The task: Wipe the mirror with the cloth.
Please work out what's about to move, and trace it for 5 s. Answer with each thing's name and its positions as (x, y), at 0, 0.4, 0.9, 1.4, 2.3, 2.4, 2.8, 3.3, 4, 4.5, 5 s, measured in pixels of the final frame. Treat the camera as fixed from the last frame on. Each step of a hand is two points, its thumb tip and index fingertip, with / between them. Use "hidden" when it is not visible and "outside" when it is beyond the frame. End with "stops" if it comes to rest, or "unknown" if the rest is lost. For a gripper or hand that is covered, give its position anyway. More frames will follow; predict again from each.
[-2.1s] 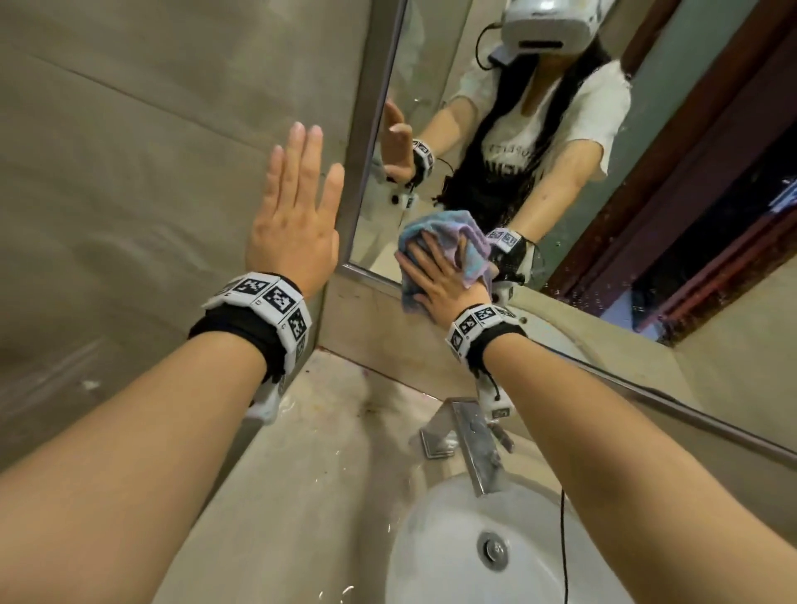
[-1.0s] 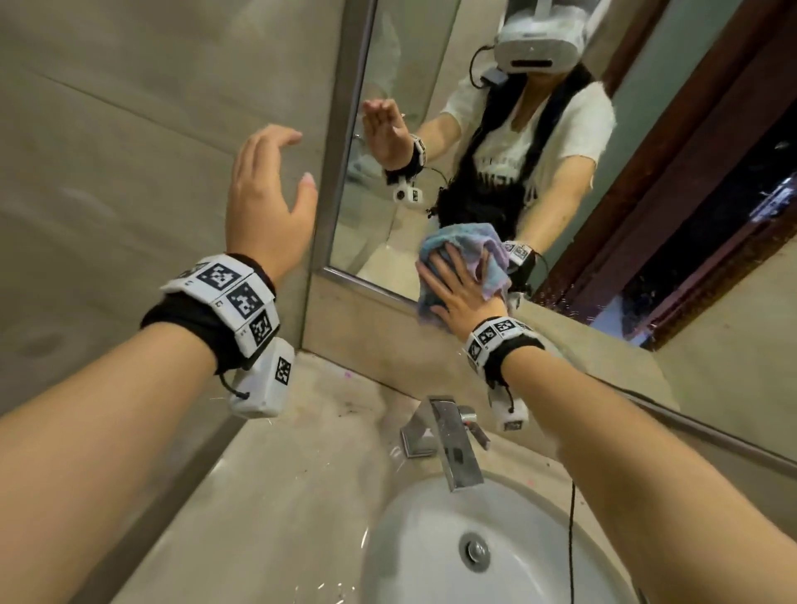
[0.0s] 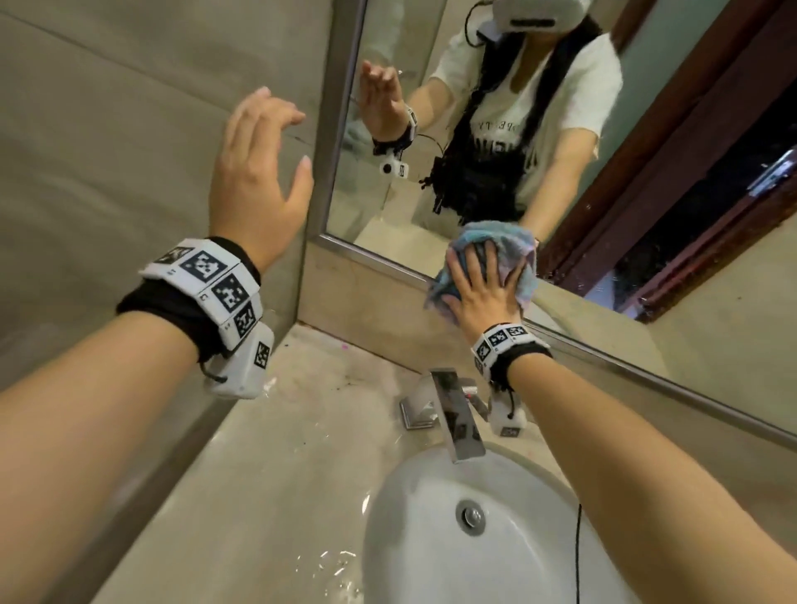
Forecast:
blue and pink striped cloth: (486, 265) (422, 258) (367, 231) outside outside outside outside outside outside outside (526, 96)
left hand: (297, 153)/(293, 118) (298, 158)/(295, 122) (299, 164)/(300, 128) outside unknown
right hand: (445, 297)/(455, 257) (411, 303)/(391, 263) (354, 263)/(318, 234) (374, 14)/outside unknown

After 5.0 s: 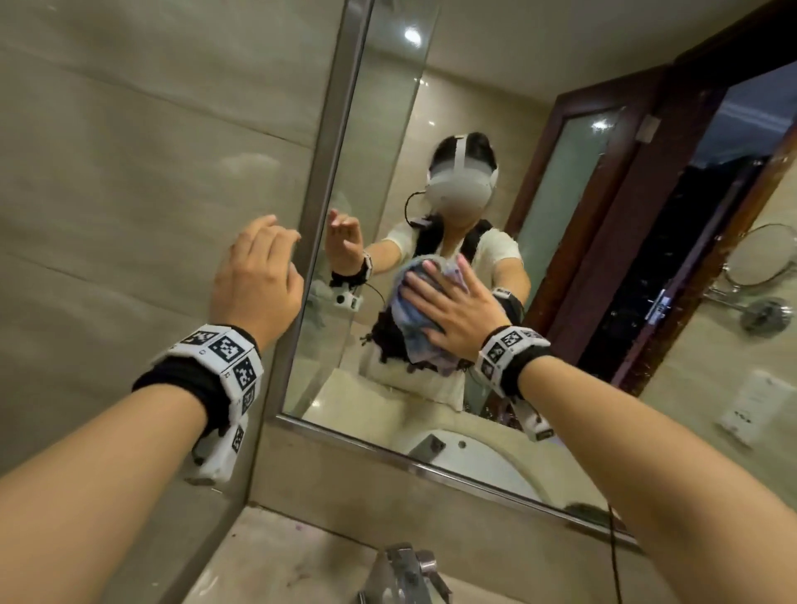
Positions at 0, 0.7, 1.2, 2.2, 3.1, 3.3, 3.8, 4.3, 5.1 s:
blue and pink striped cloth: (430, 309) (377, 321) (398, 404) (322, 411) (567, 462) (599, 447) (463, 402) (494, 417) (787, 513)
left hand: (289, 266)/(294, 241) (281, 315)/(287, 289) (294, 389)/(298, 362) (256, 433)/(257, 407) (416, 450)/(419, 421) (480, 459)/(481, 430) (408, 457)/(403, 423) (444, 441)/(438, 411) (704, 513)/(697, 482)
right hand: (426, 330)/(408, 289) (363, 337)/(363, 297) (397, 414)/(382, 383) (309, 438)/(287, 414) (546, 489)/(547, 440) (577, 462)/(599, 420) (441, 429)/(440, 380) (476, 442)/(465, 395) (784, 546)/(779, 498)

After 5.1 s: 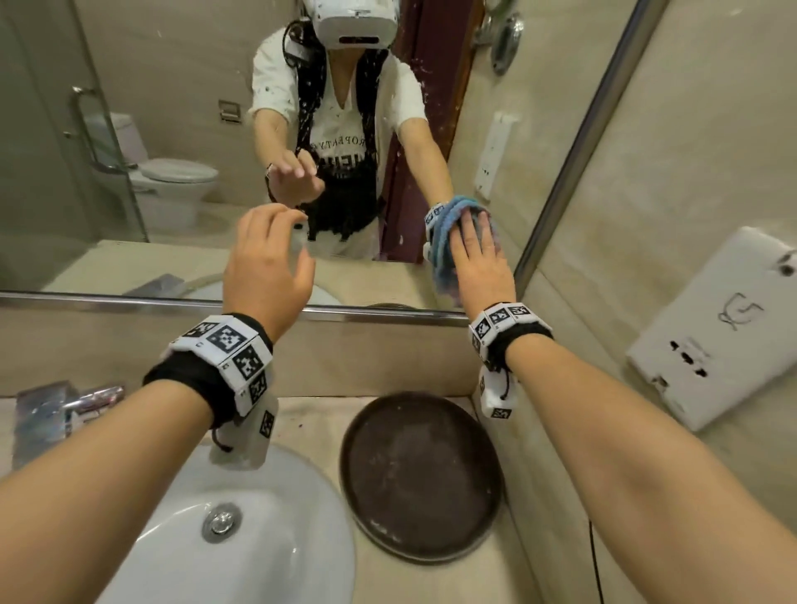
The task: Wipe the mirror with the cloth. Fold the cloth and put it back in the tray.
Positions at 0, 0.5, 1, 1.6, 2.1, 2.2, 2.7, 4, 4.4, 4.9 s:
blue and pink striped cloth: (458, 243) (458, 271) (433, 286) (538, 479) (454, 488) (459, 521) (461, 587) outside outside outside
left hand: (300, 250)/(297, 219) (352, 270)/(351, 232) (358, 262)/(388, 229) (531, 309)/(573, 267) (493, 366)/(496, 355) (495, 449)/(479, 425) (417, 541)/(440, 512) outside outside (380, 583)/(389, 570)
right hand: (455, 274)/(454, 230) (469, 272)/(455, 227) (491, 209)/(475, 166) (622, 22)/(535, 77) (541, 432)/(555, 455) (562, 433)/(561, 467) (521, 486)/(551, 518) outside outside outside

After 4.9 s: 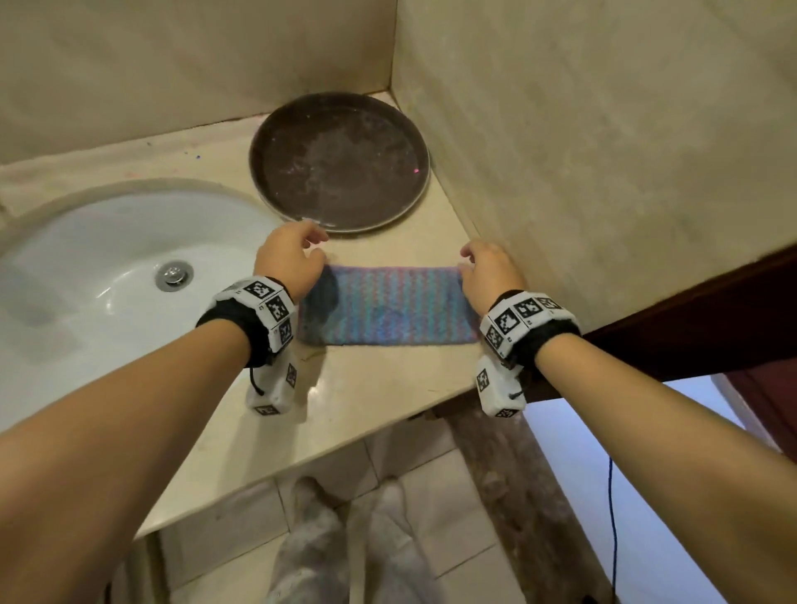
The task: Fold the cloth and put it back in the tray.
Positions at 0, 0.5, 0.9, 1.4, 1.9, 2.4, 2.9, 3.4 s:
blue and pink striped cloth: (390, 305) (394, 307) (408, 316) (337, 301) (346, 307) (316, 250) (308, 66) (336, 166)
left hand: (316, 250)/(324, 241) (456, 275)/(464, 266) (431, 270)/(440, 269) (294, 264)/(318, 270) (324, 282)/(313, 257) (292, 242)/(284, 230) (272, 58)/(268, 48) (307, 183)/(309, 184)
right hand: (465, 262)/(462, 253) (464, 336)/(482, 346) (464, 343)/(462, 341) (319, 332)/(313, 326) (372, 276)/(390, 272) (362, 233)/(360, 224) (361, 52)/(336, 27) (381, 164)/(363, 167)

